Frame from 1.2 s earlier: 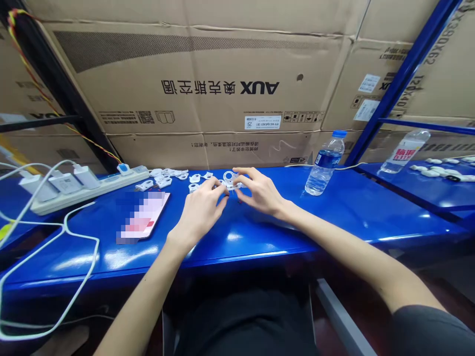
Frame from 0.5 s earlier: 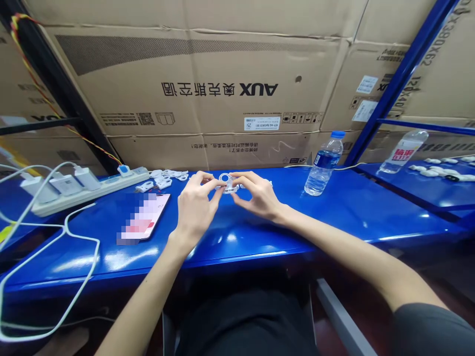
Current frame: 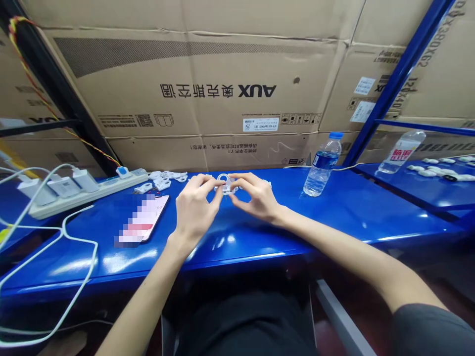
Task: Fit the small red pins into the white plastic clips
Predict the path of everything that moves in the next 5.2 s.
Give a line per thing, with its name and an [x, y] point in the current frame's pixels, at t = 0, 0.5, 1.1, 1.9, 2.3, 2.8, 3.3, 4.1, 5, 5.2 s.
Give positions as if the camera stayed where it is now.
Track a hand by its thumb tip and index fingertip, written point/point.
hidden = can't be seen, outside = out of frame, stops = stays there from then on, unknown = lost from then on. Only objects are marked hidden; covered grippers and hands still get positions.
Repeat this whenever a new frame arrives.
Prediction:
white plastic clip: [225, 184] [225, 183] [227, 183] [209, 184] [206, 187] stops
white plastic clip: [193, 191] [193, 191] [193, 191] [193, 191] [193, 191] [193, 191] [193, 191] [214, 174] [237, 178] [238, 177]
left hand: [221, 185]/[225, 183] [221, 186]/[225, 186] [221, 186]/[225, 184] [215, 209]/[210, 208] [215, 209]/[210, 207] [215, 209]/[210, 206] [215, 209]/[211, 207] [226, 211]/[229, 199] [228, 210]/[235, 207] [225, 210]/[235, 197]
right hand: [232, 192]/[231, 191] [233, 191]/[230, 190] [233, 191]/[232, 190] [212, 184]/[213, 182] [208, 187]/[209, 186] [211, 188]/[212, 185] [211, 187]/[210, 183] [220, 180]/[218, 179] [243, 187]/[240, 184] [243, 186]/[241, 182]

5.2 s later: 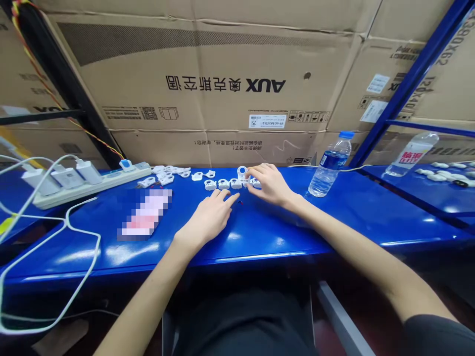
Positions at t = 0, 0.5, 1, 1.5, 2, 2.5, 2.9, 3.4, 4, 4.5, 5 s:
white plastic clip: [243, 174] [240, 178] [238, 183] [233, 188] [233, 190] [233, 190] [232, 191] [231, 190] [217, 180] [197, 186] [196, 187]
left hand: [229, 207]/[239, 195] [231, 207]/[235, 206] [229, 205]/[232, 209] [223, 190]/[227, 193] [224, 191]/[229, 194] [224, 191]/[229, 194] [226, 191]/[228, 194] [228, 187]/[227, 190] [241, 218]/[235, 215] [241, 217]/[234, 213] [238, 217]/[231, 213]
right hand: [248, 183]/[246, 180] [246, 187]/[243, 184] [244, 191]/[239, 184] [237, 196]/[231, 183] [237, 198]/[229, 185] [237, 199]/[228, 185] [236, 198]/[232, 191] [235, 197]/[233, 195] [218, 180]/[220, 179] [198, 188]/[201, 186] [228, 182]/[223, 181]

